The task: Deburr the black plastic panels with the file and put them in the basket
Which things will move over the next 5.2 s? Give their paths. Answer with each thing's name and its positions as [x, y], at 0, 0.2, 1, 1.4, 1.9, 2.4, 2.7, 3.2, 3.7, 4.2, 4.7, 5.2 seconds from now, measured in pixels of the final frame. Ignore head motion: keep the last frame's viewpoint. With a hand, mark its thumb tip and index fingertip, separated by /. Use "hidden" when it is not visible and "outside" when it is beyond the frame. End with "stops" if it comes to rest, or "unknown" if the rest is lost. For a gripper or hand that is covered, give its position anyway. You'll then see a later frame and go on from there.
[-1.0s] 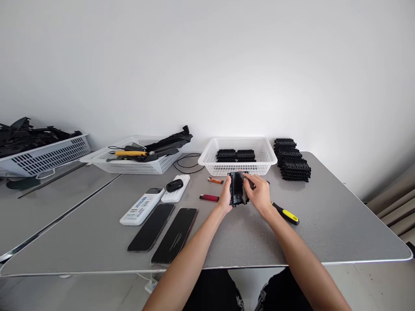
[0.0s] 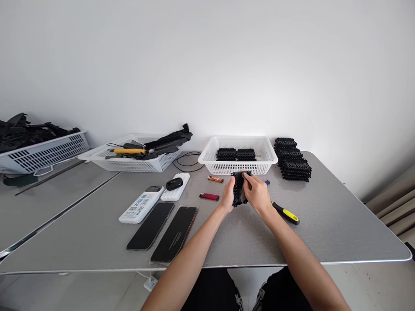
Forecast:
black plastic panel: [240, 187] [239, 188] [237, 186] [239, 188] [235, 182] [233, 182] [234, 183] [231, 182] [232, 183] [232, 183] [239, 189] [233, 180]
gray sanding cloth: hidden hidden [245, 190] [242, 198] [240, 208] [243, 203] [245, 200] [245, 210] [244, 204] [243, 198] [240, 192] [235, 208]
left hand: [234, 176]/[243, 170] [233, 176]/[243, 170] [228, 172]/[240, 168] [231, 174]/[242, 169] [222, 171]/[235, 167] [222, 170]/[233, 167] [223, 170]/[234, 166] [218, 169]/[230, 164] [223, 169]/[232, 164] [222, 170]/[232, 164] [232, 174]/[244, 170] [219, 170]/[231, 165]
right hand: [246, 180]/[242, 174] [244, 182]/[240, 175] [247, 180]/[241, 174] [240, 185]/[233, 179] [235, 194]/[228, 192] [235, 202]/[233, 206] [241, 190]/[236, 189] [239, 198]/[232, 199] [239, 197]/[236, 200] [240, 187]/[234, 188] [242, 182]/[237, 175] [234, 196]/[226, 198]

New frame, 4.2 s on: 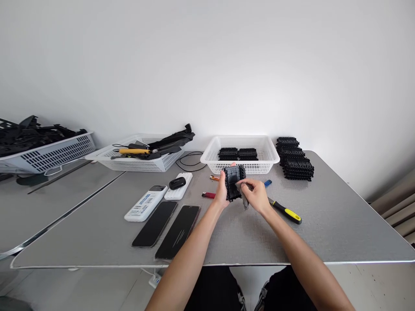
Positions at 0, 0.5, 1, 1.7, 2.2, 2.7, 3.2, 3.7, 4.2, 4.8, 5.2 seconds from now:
black plastic panel: [234, 182] [241, 189] [235, 180] [242, 188] [233, 180] [240, 189] [231, 182] stops
gray sanding cloth: [244, 198] [242, 191] [237, 207] [248, 188] hidden hidden hidden hidden hidden hidden hidden
left hand: [224, 169]/[234, 164] [234, 174]/[245, 169] [221, 170]/[233, 164] [233, 173]/[245, 170] [224, 171]/[232, 165] [234, 173]/[242, 168] [220, 170]/[231, 168] [231, 173]/[231, 170] [233, 173]/[228, 170] [239, 177]/[230, 172] [237, 175]/[228, 171]
right hand: [242, 186]/[236, 187] [244, 181]/[239, 174] [235, 196]/[228, 198] [249, 179]/[243, 171] [233, 199]/[227, 193] [242, 186]/[235, 175] [239, 189]/[230, 183] [245, 186]/[235, 178] [253, 180]/[245, 171] [250, 180]/[243, 171] [249, 184]/[242, 174]

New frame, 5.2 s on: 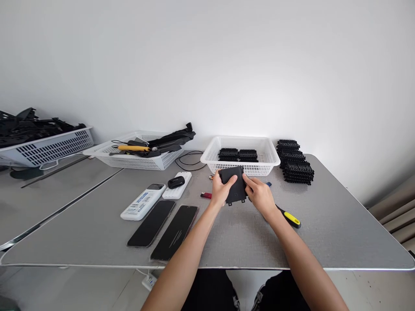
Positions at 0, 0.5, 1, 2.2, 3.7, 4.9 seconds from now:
left hand: [237, 176]/[228, 172] [229, 172]/[221, 170] [236, 176]/[236, 178] [234, 175]/[235, 180] [211, 172]/[224, 167] unknown
right hand: [249, 185]/[242, 175] [252, 182]/[245, 176] [251, 181]/[244, 175] [244, 184]/[237, 181] [236, 202]/[227, 202] [243, 191]/[235, 188]

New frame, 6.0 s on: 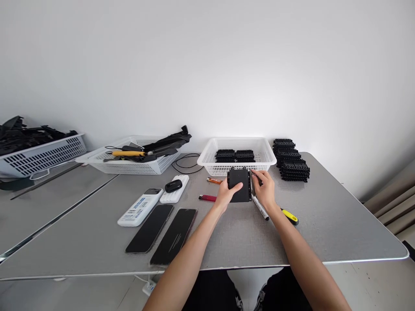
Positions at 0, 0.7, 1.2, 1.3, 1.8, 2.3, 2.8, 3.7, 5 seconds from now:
black plastic panel: [239, 185] [236, 184] [226, 179] [226, 179] [231, 178] [230, 183] [233, 176] [234, 180] [238, 183]
gray sanding cloth: hidden hidden hidden hidden [250, 190] [249, 191] [251, 188] [248, 178] hidden
left hand: [242, 183]/[239, 177] [240, 181]/[235, 174] [230, 176]/[225, 172] [230, 176]/[226, 172] [233, 181]/[229, 179] [221, 186]/[225, 191] [227, 179]/[213, 169] [221, 174]/[237, 174] [227, 176]/[241, 175]
right hand: [256, 176]/[251, 170] [249, 182]/[243, 174] [245, 192]/[237, 187] [245, 192]/[238, 189] [248, 190]/[241, 194] [246, 180]/[242, 182] [243, 183]/[247, 186] [249, 181]/[245, 175] [247, 186]/[242, 186]

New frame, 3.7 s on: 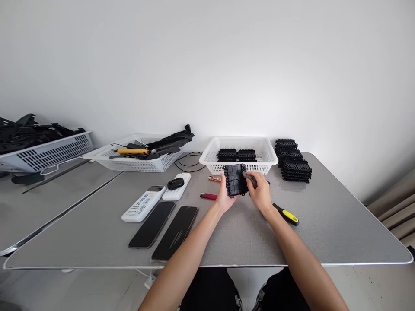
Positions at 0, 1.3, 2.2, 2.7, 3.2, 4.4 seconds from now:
black plastic panel: [235, 180] [239, 182] [222, 173] [225, 175] [231, 177] [236, 179]
gray sanding cloth: [249, 178] hidden [240, 206] stops
white marker pen: [260, 207] [260, 207] [260, 207] [257, 200] [261, 169] [251, 183]
left hand: [222, 173]/[238, 174] [229, 175]/[242, 174] [210, 172]/[221, 165] [212, 172]/[224, 167] [218, 171]/[232, 169] [221, 173]/[239, 173]
right hand: [250, 180]/[246, 175] [248, 186]/[243, 186] [247, 188]/[248, 185] [254, 197]/[253, 195] [256, 175]/[255, 174] [243, 185]/[245, 190]

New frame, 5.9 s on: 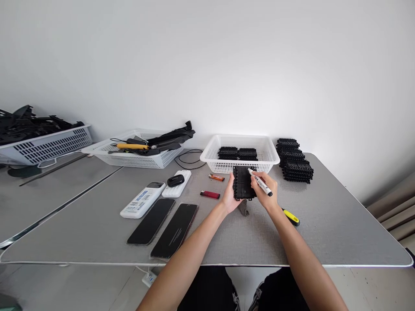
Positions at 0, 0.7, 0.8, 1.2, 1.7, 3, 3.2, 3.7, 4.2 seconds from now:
black plastic panel: [244, 183] [246, 185] [246, 184] [237, 178] [237, 180] [226, 163] [226, 162] [226, 156] [226, 156]
white marker pen: [260, 182] [266, 184] [269, 181] [266, 188] [257, 208] [259, 215] stops
left hand: [233, 173]/[249, 174] [235, 174]/[254, 177] [233, 173]/[252, 177] [227, 172]/[242, 173] [229, 172]/[241, 173] [225, 149]/[225, 153] [226, 149]/[225, 153] [218, 145]/[218, 141] [228, 185]/[229, 179]
right hand: [253, 179]/[251, 176] [257, 176]/[256, 173] [263, 174]/[261, 171] [262, 197]/[260, 181] [262, 206]/[259, 191] [235, 162]/[236, 162] [236, 162]/[236, 161] [266, 147]/[263, 148] [303, 172]/[295, 170]

